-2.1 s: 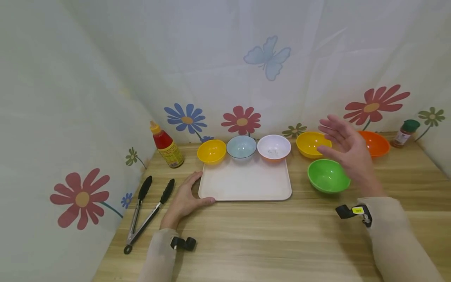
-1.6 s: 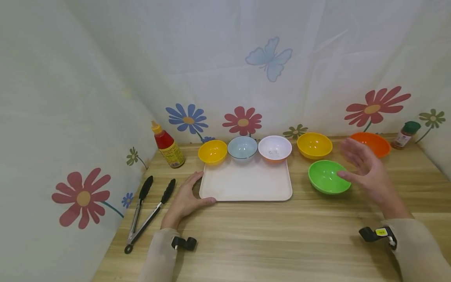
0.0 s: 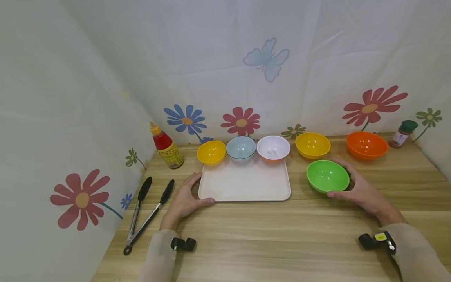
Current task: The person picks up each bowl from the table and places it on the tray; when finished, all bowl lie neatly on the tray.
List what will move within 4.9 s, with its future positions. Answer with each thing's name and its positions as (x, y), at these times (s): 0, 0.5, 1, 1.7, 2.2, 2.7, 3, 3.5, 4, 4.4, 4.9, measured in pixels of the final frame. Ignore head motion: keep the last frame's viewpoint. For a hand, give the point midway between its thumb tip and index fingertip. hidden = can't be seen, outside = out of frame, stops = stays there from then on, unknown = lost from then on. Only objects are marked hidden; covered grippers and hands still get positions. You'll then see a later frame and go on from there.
green bowl: (328, 177) (330, 174) (323, 167) (276, 159) (243, 163) (232, 176) (231, 179) (227, 181) (219, 179) (216, 178) (214, 178)
right hand: (323, 174) (326, 172) (318, 166) (274, 160) (242, 162) (232, 174) (230, 177) (227, 178) (224, 178) stops

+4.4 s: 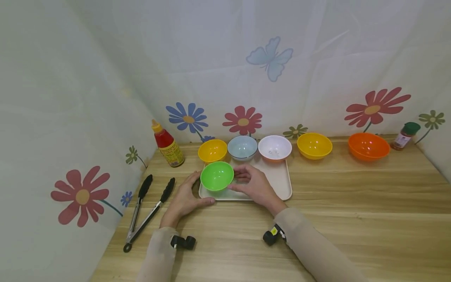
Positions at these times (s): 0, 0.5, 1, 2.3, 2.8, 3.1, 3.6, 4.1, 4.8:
right hand: (226, 177) (224, 176) (226, 179) (268, 143) (321, 123) (350, 119) (391, 119) (377, 134) (369, 143)

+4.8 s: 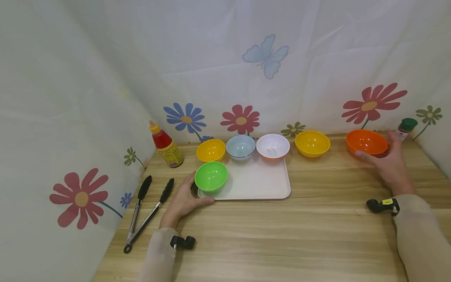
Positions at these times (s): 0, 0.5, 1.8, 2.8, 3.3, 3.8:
orange bowl: (366, 143) (366, 143) (351, 127) (284, 129) (265, 136) (247, 159)
right hand: (367, 140) (364, 142) (346, 126) (282, 130) (264, 137) (246, 157)

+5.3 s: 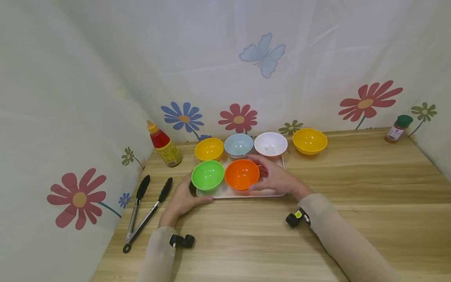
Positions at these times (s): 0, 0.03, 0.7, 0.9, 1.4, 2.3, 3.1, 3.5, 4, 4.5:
yellow bowl: (310, 142) (310, 142) (310, 142) (310, 142) (310, 142) (310, 142) (310, 142) (312, 141) (314, 140) (316, 134)
right hand: (243, 170) (243, 169) (260, 145) (273, 134) (293, 122) (322, 113) (313, 132) (309, 138) (307, 140) (309, 136)

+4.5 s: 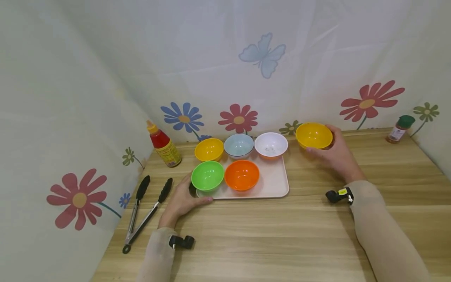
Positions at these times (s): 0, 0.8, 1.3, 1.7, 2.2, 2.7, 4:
yellow bowl: (314, 136) (306, 130) (294, 145) (285, 158) (281, 169) (280, 173) (276, 174)
right hand: (309, 136) (302, 131) (291, 144) (282, 157) (279, 167) (279, 171) (282, 167)

